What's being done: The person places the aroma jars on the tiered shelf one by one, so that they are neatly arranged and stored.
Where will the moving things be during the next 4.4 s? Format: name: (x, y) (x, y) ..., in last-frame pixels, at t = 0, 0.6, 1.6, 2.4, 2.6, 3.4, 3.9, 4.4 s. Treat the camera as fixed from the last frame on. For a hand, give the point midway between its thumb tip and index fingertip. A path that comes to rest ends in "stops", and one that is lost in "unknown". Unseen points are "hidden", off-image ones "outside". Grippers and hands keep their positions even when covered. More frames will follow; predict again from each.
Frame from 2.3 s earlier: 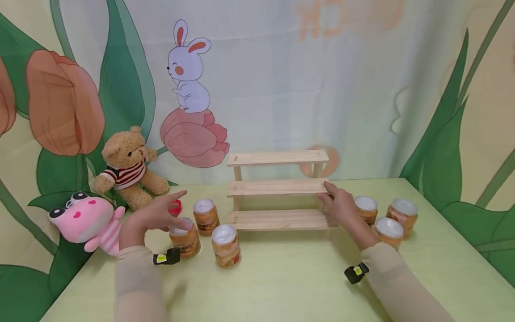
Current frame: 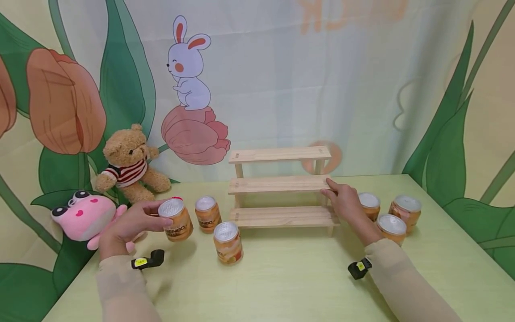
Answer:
orange aroma jar with white lid: (175, 220) (193, 197) (206, 187) (244, 150) (246, 145) (254, 142) stops
left hand: (182, 209) (198, 186) (211, 175) (248, 141) (251, 138) (255, 132) stops

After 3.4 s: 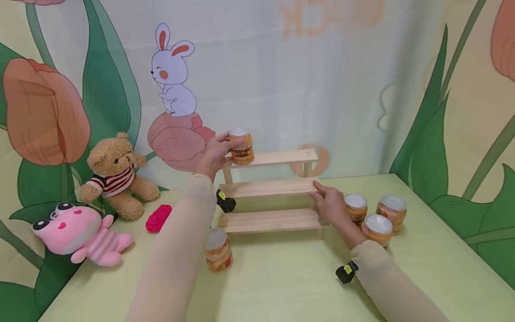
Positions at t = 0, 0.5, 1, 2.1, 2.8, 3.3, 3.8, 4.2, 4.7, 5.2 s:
orange aroma jar with white lid: (197, 222) (197, 222) (197, 222) (197, 222) (197, 222) (197, 220) (196, 220) (196, 220) (195, 219) (191, 203)
left hand: (242, 136) (244, 135) (241, 137) (202, 181) (201, 199) (204, 209) (201, 210) (201, 208) (199, 207) (194, 189)

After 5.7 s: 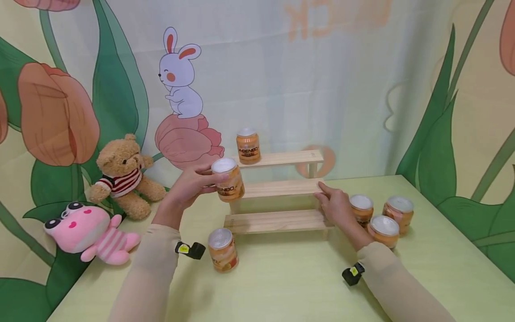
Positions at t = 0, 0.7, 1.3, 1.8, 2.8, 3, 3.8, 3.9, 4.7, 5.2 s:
orange aroma jar with white lid: (228, 180) (277, 157) (284, 150) (286, 146) stops
left hand: (230, 169) (278, 147) (283, 139) (286, 135) (285, 135) (280, 136) (238, 169) (234, 175) (222, 231) (226, 235)

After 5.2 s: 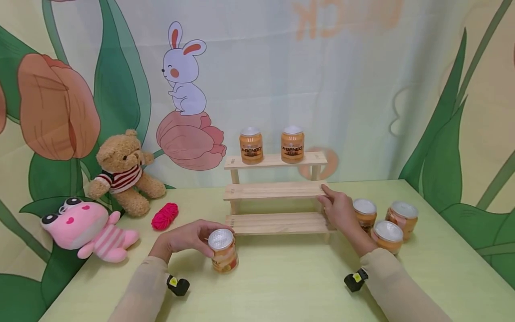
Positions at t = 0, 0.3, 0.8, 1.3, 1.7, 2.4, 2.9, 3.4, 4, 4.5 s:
orange aroma jar with white lid: (223, 250) (224, 252) (221, 250) (227, 208) (237, 190) (246, 180) (249, 178) stops
left hand: (227, 236) (228, 236) (225, 234) (229, 195) (236, 177) (248, 169) (253, 166) (252, 164) (230, 165) (230, 183)

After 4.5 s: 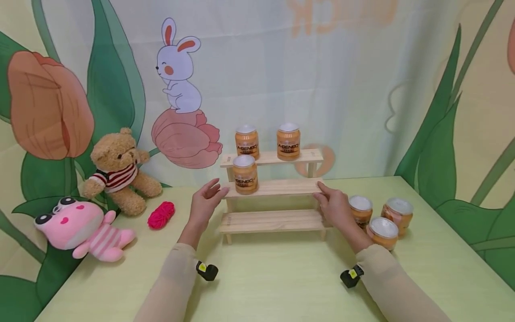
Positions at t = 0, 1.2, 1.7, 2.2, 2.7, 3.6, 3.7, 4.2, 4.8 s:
left hand: (227, 181) (234, 188) stops
right hand: (312, 184) (312, 184) (313, 187) (327, 187) (359, 177) (382, 197) (384, 197) (385, 205) (388, 207)

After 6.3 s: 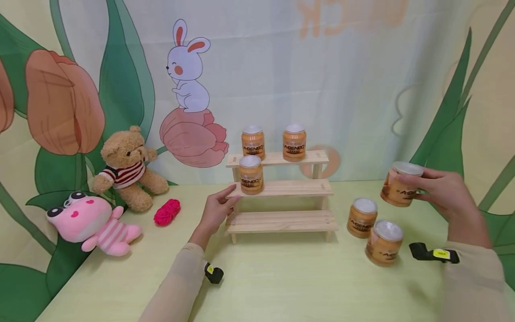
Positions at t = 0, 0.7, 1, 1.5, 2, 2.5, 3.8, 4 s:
orange aroma jar with white lid: (402, 184) (336, 183) (322, 181) (305, 177) (302, 175) (300, 173) stops
right hand: (388, 172) (328, 169) (315, 170) (298, 165) (295, 163) (294, 164) (305, 164) (312, 164)

